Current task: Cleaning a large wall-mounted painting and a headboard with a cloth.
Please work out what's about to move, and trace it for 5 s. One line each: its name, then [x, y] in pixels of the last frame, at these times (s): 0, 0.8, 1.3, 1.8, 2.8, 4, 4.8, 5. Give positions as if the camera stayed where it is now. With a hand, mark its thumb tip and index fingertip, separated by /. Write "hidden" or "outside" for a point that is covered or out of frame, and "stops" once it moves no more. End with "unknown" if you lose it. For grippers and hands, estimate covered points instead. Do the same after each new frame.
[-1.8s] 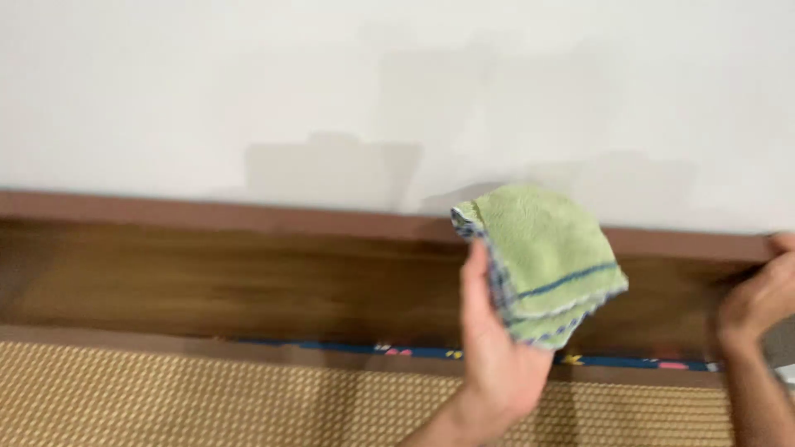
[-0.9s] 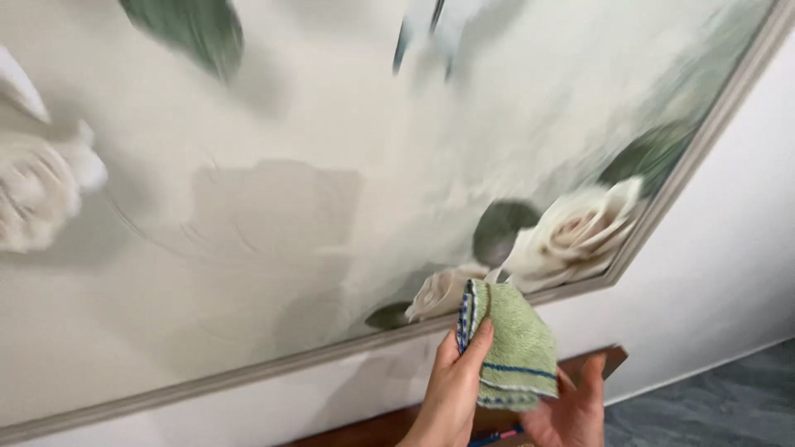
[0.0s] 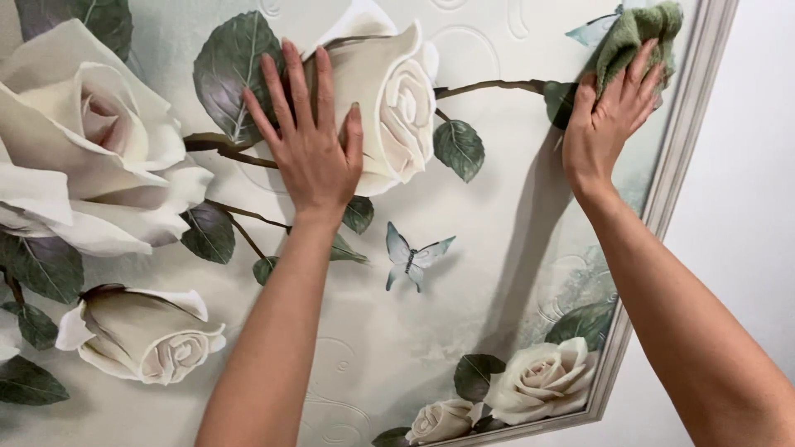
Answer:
green cleaning cloth with blue trim: [634, 47] outside hidden hidden outside [410, 26] [641, 27] [519, 59]
left hand: [354, 104]/[318, 49] [365, 95]/[330, 37] [357, 95]/[328, 34] [355, 92]/[325, 33] [349, 97]/[321, 38] [340, 103]/[317, 42] stops
right hand: [586, 86]/[631, 47] outside unknown

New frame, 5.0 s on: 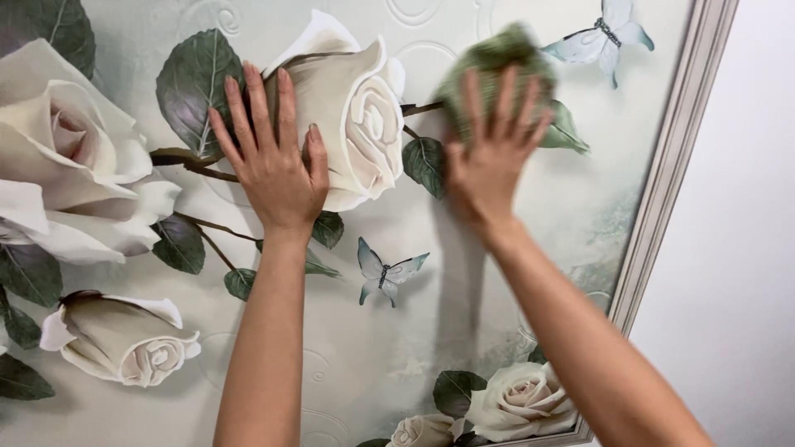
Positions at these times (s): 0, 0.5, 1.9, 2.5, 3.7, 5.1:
green cleaning cloth with blue trim: [497, 84] [381, 113] [447, 113] [387, 148] [494, 154] [680, 85]
left hand: [310, 130]/[282, 74] [309, 131]/[281, 80] [304, 131]/[276, 79] [297, 131]/[277, 81] [298, 135]/[276, 83] [441, 184]/[431, 137]
right hand: [457, 127]/[478, 74] [360, 165]/[353, 105] [402, 163]/[423, 111] [370, 197]/[357, 149] [451, 189]/[480, 148] [658, 104]/[696, 56]

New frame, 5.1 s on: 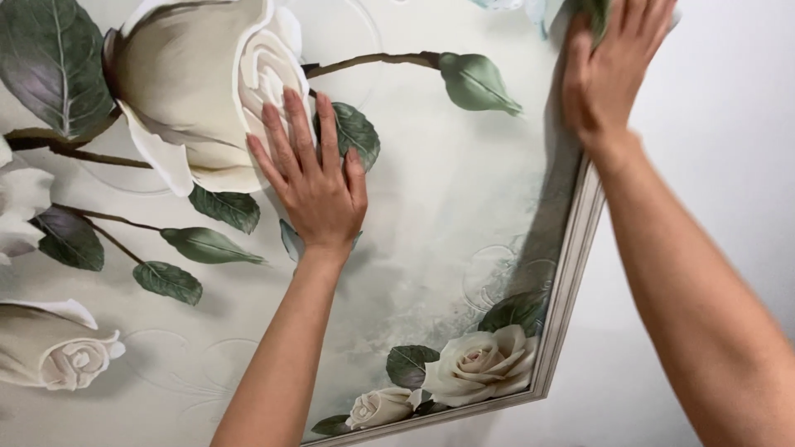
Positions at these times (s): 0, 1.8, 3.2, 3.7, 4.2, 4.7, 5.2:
green cleaning cloth with blue trim: [600, 15] [548, 22] hidden [434, 168] [441, 196] [427, 177] [413, 28]
left hand: [346, 149]/[322, 98] [343, 147]/[319, 98] [346, 147]/[319, 97] [429, 230]/[447, 181] [417, 199]/[445, 175] [465, 207]/[445, 154] [446, 39]/outside
right hand: [580, 39]/outside [531, 57]/outside unknown

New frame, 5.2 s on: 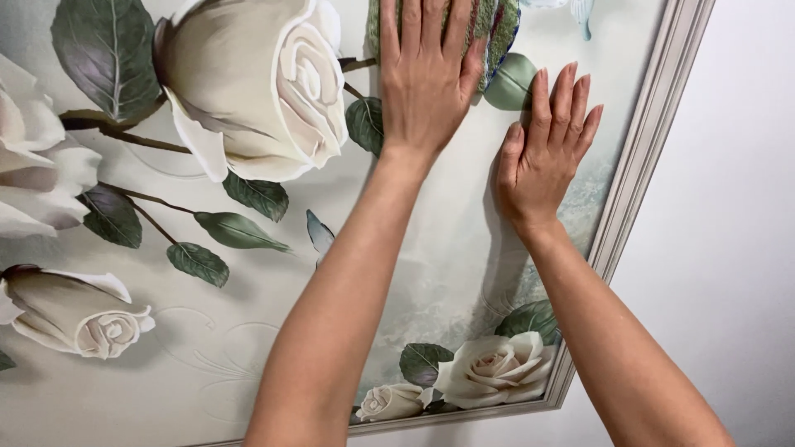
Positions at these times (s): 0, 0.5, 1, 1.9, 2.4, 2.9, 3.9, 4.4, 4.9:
green cleaning cloth with blue trim: [445, 31] [429, 182] [399, 119] [374, 205] [357, 180] [304, 78] [283, 111] [271, 153] [290, 239]
left hand: [477, 43]/outside [459, 202]/[442, 159] [438, 143]/[410, 90] [408, 219]/[383, 181] [392, 200]/[364, 157] [348, 97]/[302, 48] [331, 132]/[286, 80] [313, 164]/[266, 122] [325, 244]/[287, 210]

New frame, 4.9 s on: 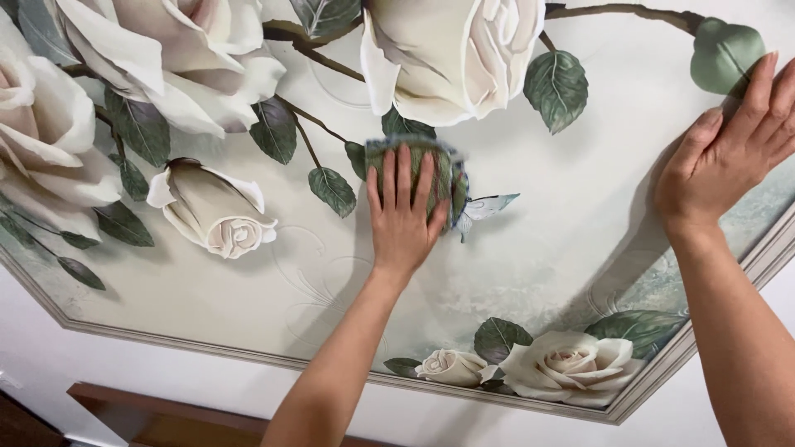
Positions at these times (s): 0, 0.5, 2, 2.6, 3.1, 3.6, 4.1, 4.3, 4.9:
green cleaning cloth with blue trim: [416, 184] [399, 6] [377, 11] [357, 174] [327, 65] [293, 28] [328, 180] [319, 152] [279, 10]
left hand: [444, 197]/[425, 154] [434, 4]/outside [390, 5]/outside [386, 192]/[359, 151] [366, 93]/[329, 27] [338, 54]/outside [360, 197]/[329, 156] [353, 169]/[319, 123] [310, 11]/outside
right hand: [716, 126]/[762, 70] [724, 113]/[774, 56] [484, 87]/[495, 26] [481, 93]/[493, 34] [490, 93]/[498, 32] [487, 92]/[498, 32] [487, 91]/[498, 37] [486, 91]/[497, 32] [491, 91]/[505, 30]

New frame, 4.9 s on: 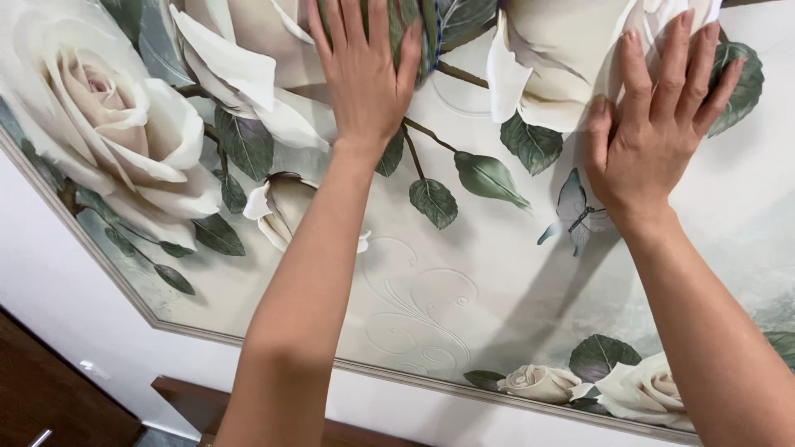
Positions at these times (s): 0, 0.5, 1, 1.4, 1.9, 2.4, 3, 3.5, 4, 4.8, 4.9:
green cleaning cloth with blue trim: [385, 27] [365, 162] [336, 74] [327, 32] [360, 127] [364, 185] [329, 40] [323, 125] [326, 192] [267, 63] [258, 80]
left hand: [415, 27]/outside [398, 179]/[367, 138] [376, 91]/[337, 33] [363, 37]/outside [393, 149]/[358, 101] [393, 207]/[367, 163] [357, 42]/outside [355, 148]/[321, 103] [354, 213]/[328, 172] [300, 76]/[257, 31] [296, 101]/[253, 55]
right hand: [605, 104]/[629, 39] [603, 103]/[625, 38] [603, 105]/[623, 40] [611, 101]/[633, 53] [558, 127]/[568, 100] [429, 130]/[435, 78] [433, 134]/[442, 84] [442, 142]/[451, 93] [446, 143]/[454, 98] [438, 151]/[451, 104] [437, 151]/[449, 104]

